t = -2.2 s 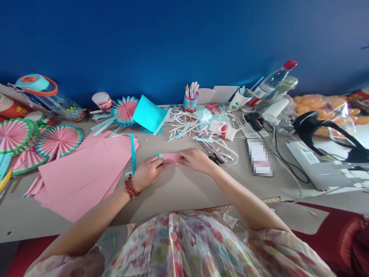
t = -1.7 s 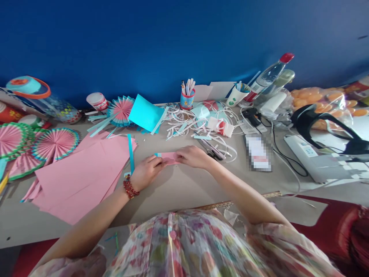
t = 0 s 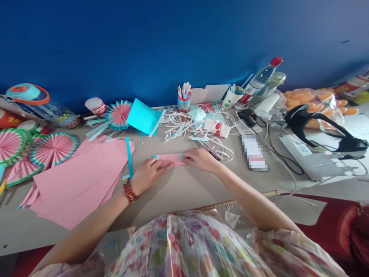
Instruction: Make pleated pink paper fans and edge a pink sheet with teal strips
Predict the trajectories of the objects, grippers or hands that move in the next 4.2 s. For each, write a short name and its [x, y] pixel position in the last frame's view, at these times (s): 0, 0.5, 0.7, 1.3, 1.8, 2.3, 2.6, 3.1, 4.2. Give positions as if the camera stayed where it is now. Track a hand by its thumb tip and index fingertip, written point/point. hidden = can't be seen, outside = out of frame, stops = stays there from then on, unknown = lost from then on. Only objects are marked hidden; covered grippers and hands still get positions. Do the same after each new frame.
left hand: [159, 171]/[173, 164] [161, 171]/[173, 165] [161, 171]/[173, 164] [160, 170]/[172, 164] [161, 174]/[168, 165] [158, 175]/[162, 164] [140, 163]/[144, 160] [156, 162]/[163, 158] [157, 170]/[157, 170]
right hand: [184, 159]/[187, 162] [183, 160]/[187, 163] [183, 161]/[186, 163] [183, 163]/[188, 160] [185, 173]/[178, 166] [179, 169]/[177, 165] [174, 162]/[172, 162] [174, 165]/[174, 155] [169, 170]/[168, 170]

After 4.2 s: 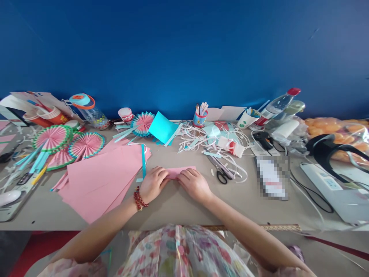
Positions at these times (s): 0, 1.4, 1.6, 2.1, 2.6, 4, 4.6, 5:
pleated pink paper with teal edges: [178, 172] [178, 170] [179, 170] [181, 169] [182, 169] [180, 165] [183, 166] [184, 163]
left hand: [169, 178]/[169, 178] [173, 169]/[170, 173] [172, 168]/[174, 172] [175, 167]/[174, 169] [173, 168]/[177, 170] [177, 164]/[178, 166] [173, 163]/[181, 165] [173, 167]/[179, 160]
right hand: [180, 180]/[179, 180] [180, 170]/[181, 173] [180, 169]/[181, 172] [184, 165]/[182, 169] [186, 166]/[182, 170] [184, 164]/[182, 166] [187, 163]/[186, 170] [190, 162]/[191, 164]

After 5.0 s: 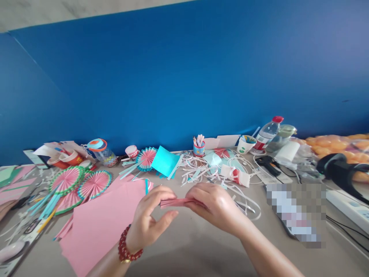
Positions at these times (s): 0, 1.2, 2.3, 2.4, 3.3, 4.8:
left hand: [171, 208]/[175, 200] [175, 191]/[178, 196] [177, 196]/[186, 200] [177, 197]/[186, 201] [183, 196]/[186, 200] [177, 210]/[176, 206]
right hand: [187, 202]/[189, 203] [195, 200]/[196, 195] [191, 199]/[190, 201] [191, 200]/[190, 202] [193, 197]/[194, 204] [185, 214]/[186, 214]

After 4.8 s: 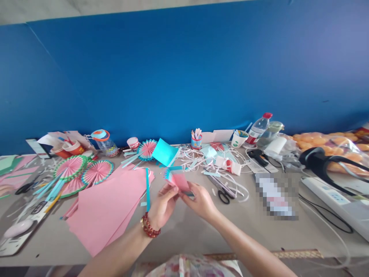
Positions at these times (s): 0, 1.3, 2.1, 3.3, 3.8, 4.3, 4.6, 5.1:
pleated pink paper with teal edges: [180, 183] [180, 193] [178, 193] [176, 191] stops
left hand: [176, 188]/[175, 186] [176, 202]/[176, 204] [173, 192]/[174, 195] stops
right hand: [182, 194]/[184, 194] [186, 201]/[185, 202] [179, 193]/[183, 193] [179, 192]/[182, 192] [177, 190]/[181, 191] stops

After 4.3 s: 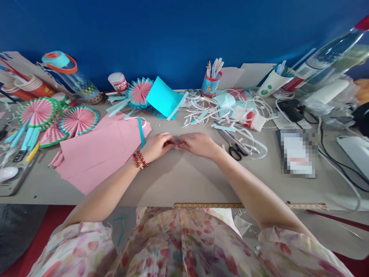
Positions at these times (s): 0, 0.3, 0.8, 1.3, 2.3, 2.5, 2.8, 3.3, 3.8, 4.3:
pleated pink paper with teal edges: [177, 143] [177, 144] [176, 143] [178, 144] [180, 145] [180, 145] [184, 145] [189, 145] stops
left hand: [175, 145]/[174, 147] [175, 145]/[174, 147] [175, 145]/[173, 147] [173, 145]/[175, 147] [173, 145]/[175, 147] [175, 145]/[178, 148] [178, 152]/[184, 151] [181, 152]/[192, 147] stops
right hand: [180, 144]/[183, 145] [179, 144]/[182, 145] [179, 145]/[182, 146] [180, 145]/[185, 146] [186, 145]/[189, 146] [185, 145]/[188, 146] [188, 145]/[191, 145] [196, 143]/[200, 146] stops

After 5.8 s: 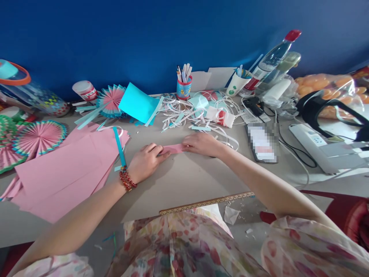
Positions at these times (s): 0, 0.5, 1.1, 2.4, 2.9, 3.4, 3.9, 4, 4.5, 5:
pleated pink paper with teal edges: [172, 149] [174, 149] [174, 149] [160, 148] [160, 149] [160, 153] [159, 152] [159, 152] [158, 151] [155, 151]
left hand: [162, 157]/[171, 152] [160, 157]/[172, 152] [160, 156]/[167, 150] [155, 151]/[158, 150] [155, 150]/[157, 148] [156, 155]/[155, 159] [155, 151]/[155, 153] [153, 150]/[153, 152] [153, 149]/[151, 152] [157, 152]/[154, 153]
right hand: [183, 148]/[186, 148] [183, 148]/[188, 149] [188, 145]/[190, 146] [163, 151]/[162, 148] [166, 147]/[167, 150] [166, 155]/[168, 156] [164, 150]/[166, 151] [164, 149]/[166, 149] [156, 151]/[165, 149] [161, 149]/[162, 150]

